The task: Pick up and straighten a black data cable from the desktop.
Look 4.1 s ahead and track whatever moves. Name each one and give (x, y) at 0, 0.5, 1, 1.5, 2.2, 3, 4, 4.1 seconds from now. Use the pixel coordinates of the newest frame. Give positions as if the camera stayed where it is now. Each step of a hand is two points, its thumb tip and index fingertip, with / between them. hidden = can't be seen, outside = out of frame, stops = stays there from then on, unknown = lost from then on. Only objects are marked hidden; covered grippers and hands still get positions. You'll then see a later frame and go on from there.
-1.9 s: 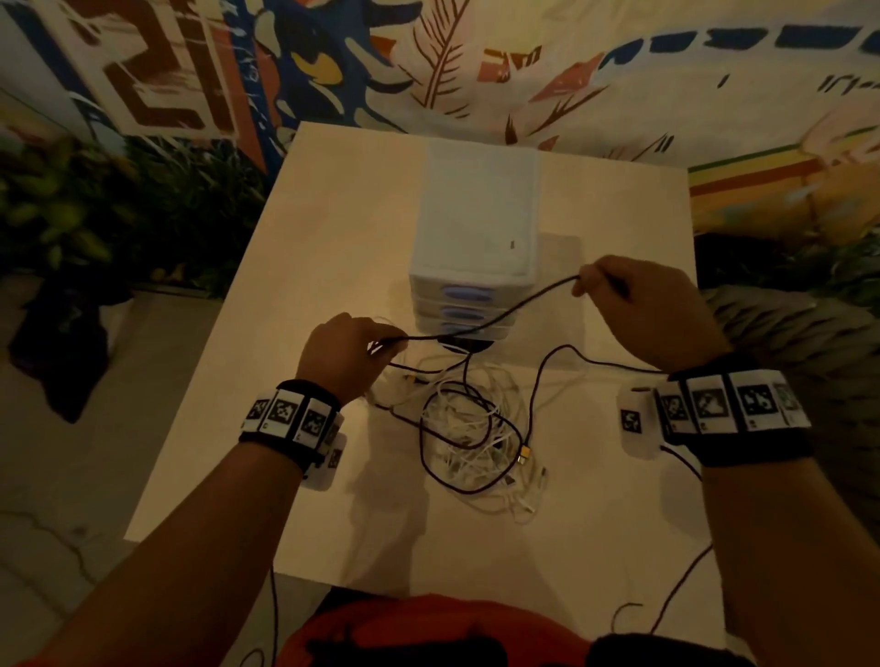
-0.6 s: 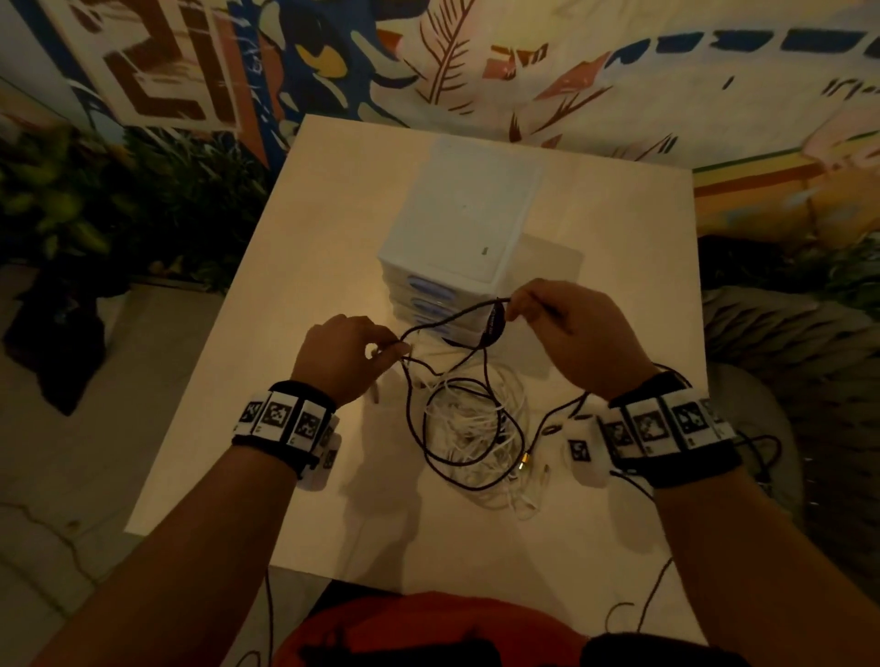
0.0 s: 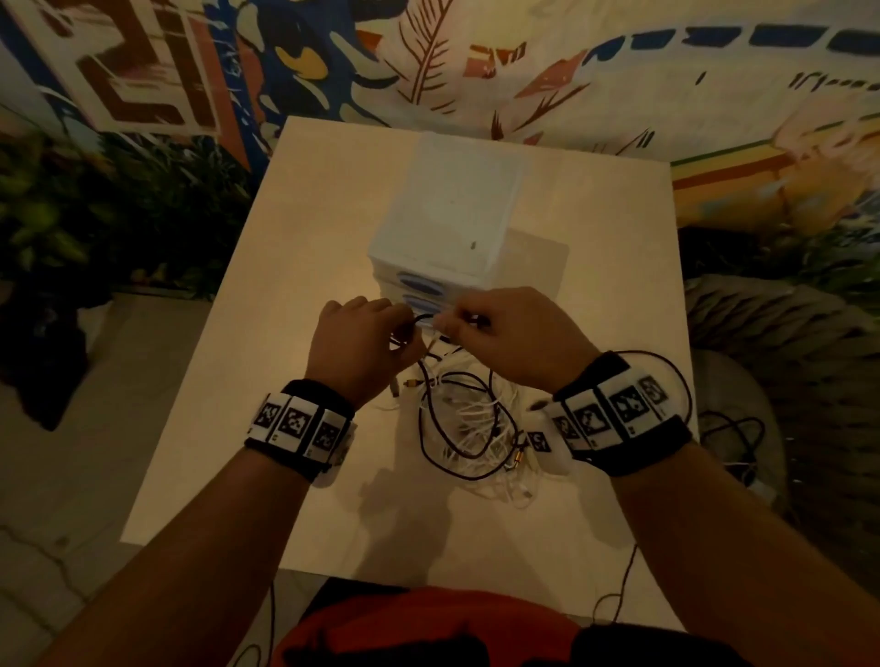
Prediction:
black cable with gold plug: (426, 319) (442, 291) (437, 306) (477, 310) (456, 327) (482, 260) (497, 301) (506, 293)
small plastic drawer unit: (445, 231) (445, 231) (449, 234) (467, 236) stops
left hand: (417, 334)/(403, 343) (422, 383)/(417, 378) (399, 367)/(395, 370) (435, 362)/(435, 360) (444, 394)/(431, 389) (419, 288)/(422, 309) (407, 357)/(410, 350) (398, 358)/(402, 350)
right hand: (436, 312)/(453, 330) (481, 275)/(470, 290) (481, 304)/(456, 291) (503, 319)/(501, 299) (469, 297)/(485, 322) (532, 288)/(496, 320) (499, 297)/(492, 323) (512, 296)/(503, 321)

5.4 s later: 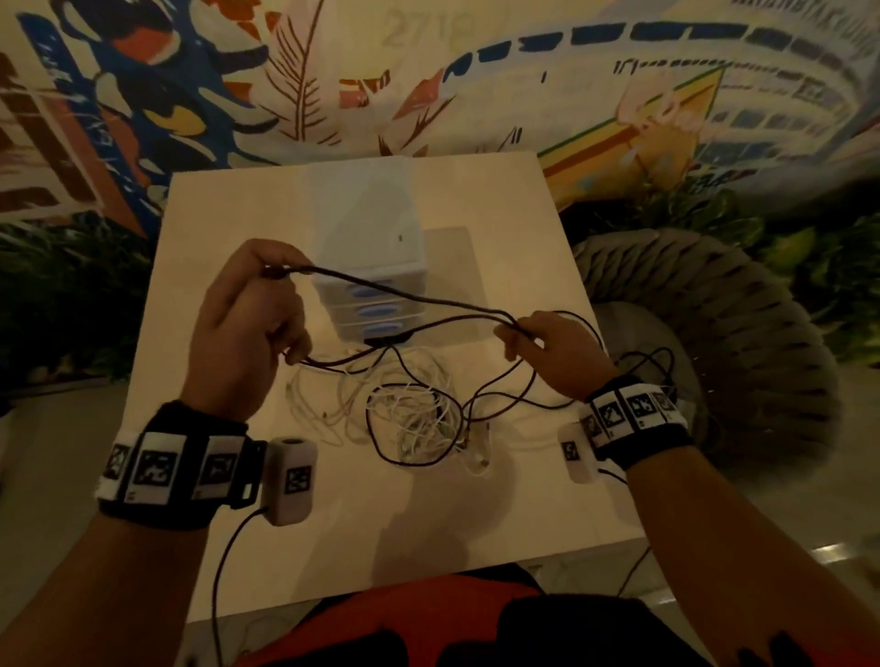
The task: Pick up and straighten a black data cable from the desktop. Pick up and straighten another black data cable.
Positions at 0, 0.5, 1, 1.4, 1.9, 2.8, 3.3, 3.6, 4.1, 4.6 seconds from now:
black cable with gold plug: (454, 305) (501, 357) (503, 361) (538, 278) (508, 347) (431, 507) (409, 561) (397, 612) (334, 528) (351, 448)
left hand: (286, 289)/(308, 274) (415, 340)/(409, 336) (421, 378)/(419, 380) (412, 347)/(431, 355) (426, 300)/(445, 363) (15, 221)/(19, 230) outside/(17, 287) (204, 336)/(208, 349) (277, 305)/(306, 316) (108, 281)/(114, 318)
right hand: (501, 326)/(509, 354) (528, 359)/(558, 356) (538, 362)/(560, 357) (591, 238)/(594, 251) (530, 291)/(518, 312) unknown

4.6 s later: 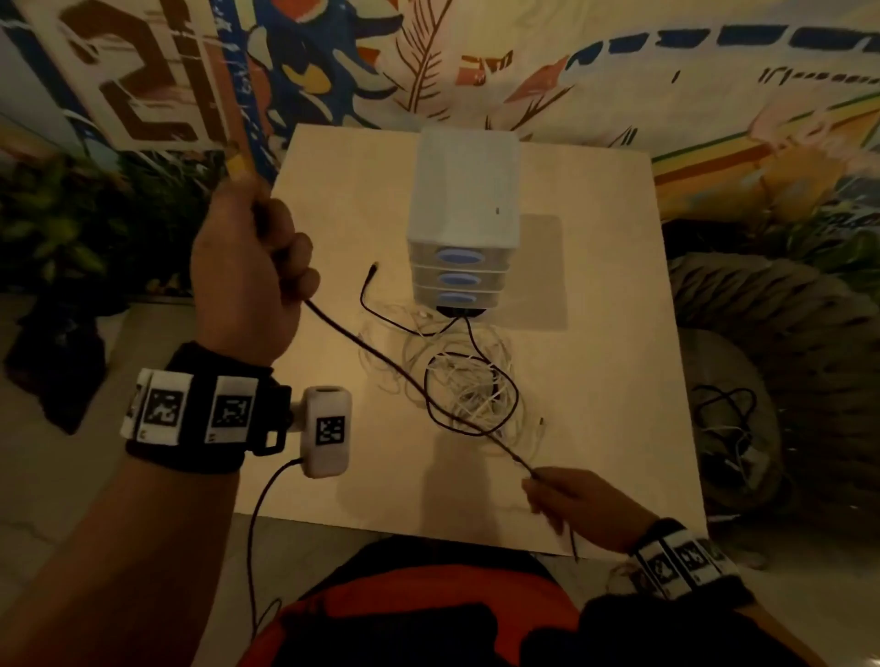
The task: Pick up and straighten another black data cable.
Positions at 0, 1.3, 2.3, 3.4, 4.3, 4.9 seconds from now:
black cable with gold plug: (419, 389) (306, 398) (346, 400) (411, 382) (380, 363) (355, 388)
black cable with green plug: (465, 374) (468, 336) (450, 351) (474, 368) (463, 349) (458, 359)
left hand: (261, 185)/(261, 217) (294, 278)/(287, 306) (341, 270)/(348, 292) (476, 299)/(472, 318) (419, 237)/(420, 291) (375, 306)/(392, 282)
right hand: (525, 487)/(532, 507) (338, 286)/(353, 285) (472, 334)/(478, 322) (500, 281)/(489, 277) (496, 358)/(493, 370) (518, 290)/(519, 313)

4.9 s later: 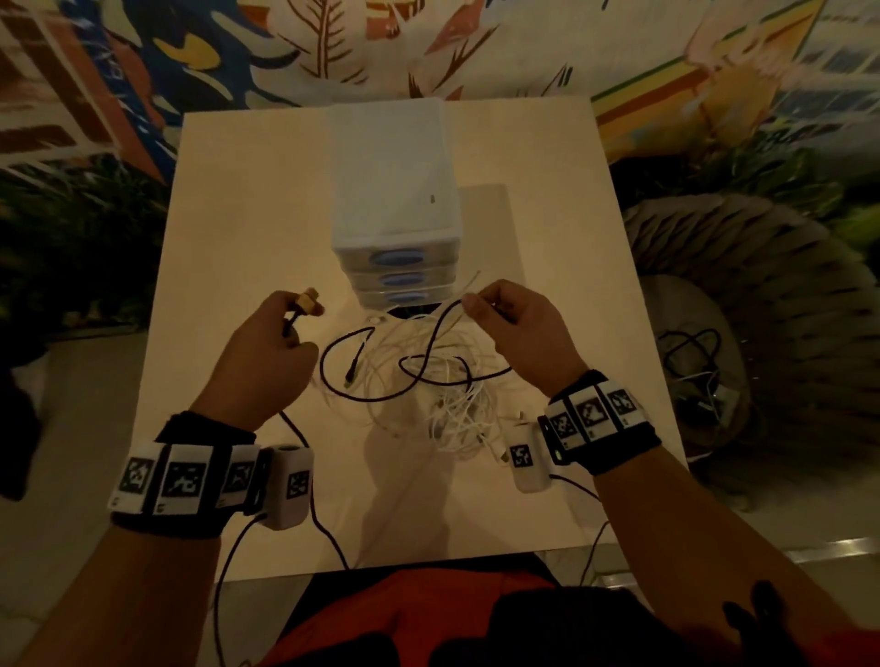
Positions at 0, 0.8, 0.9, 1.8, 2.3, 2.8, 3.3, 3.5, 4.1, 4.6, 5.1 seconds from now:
black cable with gold plug: (303, 440) (330, 423) (332, 422) (369, 420) (324, 438) (307, 445) (291, 441) (292, 446) (340, 450) (320, 450) (382, 455)
black cable with green plug: (418, 369) (430, 309) (424, 300) (437, 348) (417, 319) (382, 347) (355, 357) (352, 376) (395, 401) (388, 375) (439, 396)
left hand: (308, 338)/(322, 308) (359, 316)/(333, 285) (346, 318)/(334, 282) (413, 285)/(424, 303) (339, 293)/(315, 307) (293, 300)/(285, 315) (267, 295)/(262, 318) (290, 295)/(282, 322) (405, 349)/(397, 363) (357, 299)/(370, 329) (442, 323)/(454, 348)
right hand: (468, 293)/(474, 317) (505, 263)/(490, 282) (515, 245)/(499, 263) (449, 321)/(444, 314) (444, 342)/(431, 321) (445, 362)/(449, 360) (432, 363)/(432, 358) (428, 341)/(432, 336) (428, 351)/(423, 317) (446, 337)/(441, 282) (476, 278)/(489, 270)

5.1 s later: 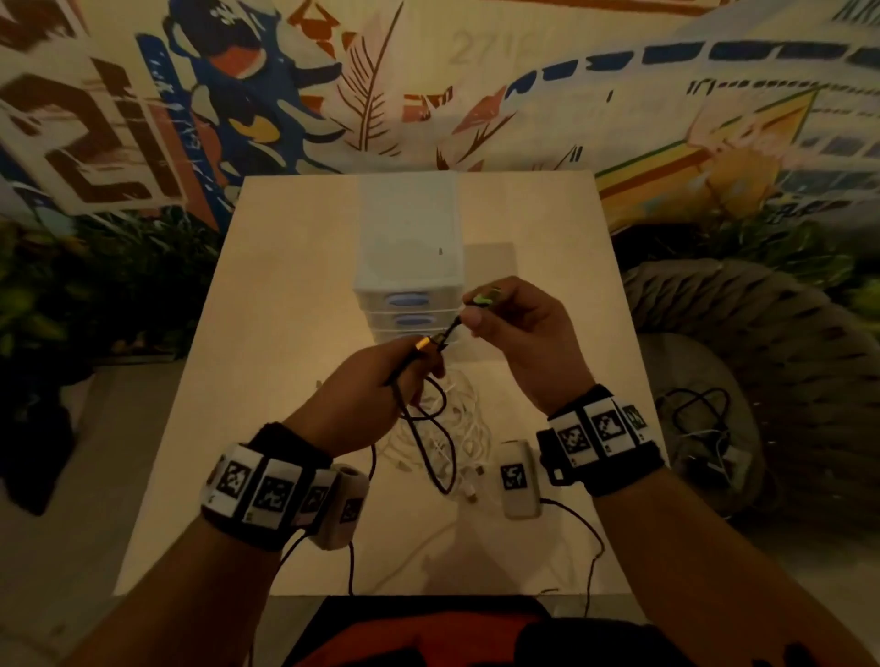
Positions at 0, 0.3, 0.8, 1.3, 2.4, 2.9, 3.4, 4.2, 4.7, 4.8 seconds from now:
black cable with gold plug: (373, 461) (371, 465) (383, 452) (359, 438) (301, 434) (312, 456) (335, 453) (294, 471) (355, 493) (366, 493)
black cable with green plug: (426, 413) (457, 433) (448, 440) (477, 378) (383, 322) (389, 273) (379, 339) (435, 478) (429, 507) (441, 522)
left hand: (433, 350)/(443, 373) (427, 397)/(448, 329) (414, 320)/(428, 334) (230, 217)/(267, 246) (241, 222)/(215, 240) (436, 327)/(402, 310) (398, 299)/(378, 305) (334, 279)/(309, 305) (361, 290)/(389, 358) (370, 293)/(394, 350)
right hand: (464, 314)/(474, 307) (496, 280)/(482, 276) (433, 329)/(449, 314) (548, 357)/(557, 375) (442, 355)/(455, 385) (394, 225)/(418, 291) (411, 358)/(408, 344) (574, 630)/(575, 633) (508, 475)/(501, 430) (419, 446)/(417, 382)

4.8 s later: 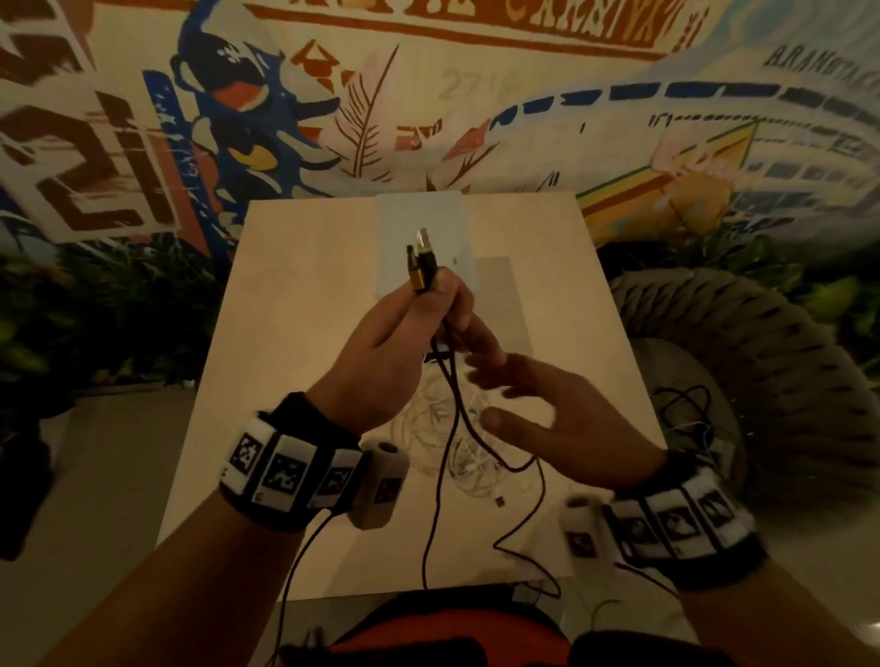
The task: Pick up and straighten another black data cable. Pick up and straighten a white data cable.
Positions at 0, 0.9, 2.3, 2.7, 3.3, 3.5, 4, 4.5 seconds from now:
black cable with gold plug: (447, 447) (445, 479) (431, 489) (417, 485) (409, 508) (416, 510) (415, 499) (421, 488)
black cable with green plug: (516, 465) (486, 538) (436, 497) (403, 505) (392, 539) (400, 548) (408, 542) (415, 525)
white data cable: (450, 429) (450, 429) (450, 429) (450, 429) (457, 410) (459, 409) (460, 404) (458, 379)
left hand: (445, 277)/(461, 326) (459, 344)/(446, 373) (351, 298)/(367, 330) (405, 345)/(418, 378) (423, 393)/(435, 415) (437, 398)/(445, 416) (443, 395)/(447, 418) (457, 386)/(457, 394)
right hand: (483, 410)/(468, 362) (417, 294)/(384, 283) (564, 609)/(582, 639) (537, 567)/(556, 575) (476, 467)/(478, 466) (474, 459)/(474, 453) (475, 452)/(475, 445) (459, 426)/(459, 403)

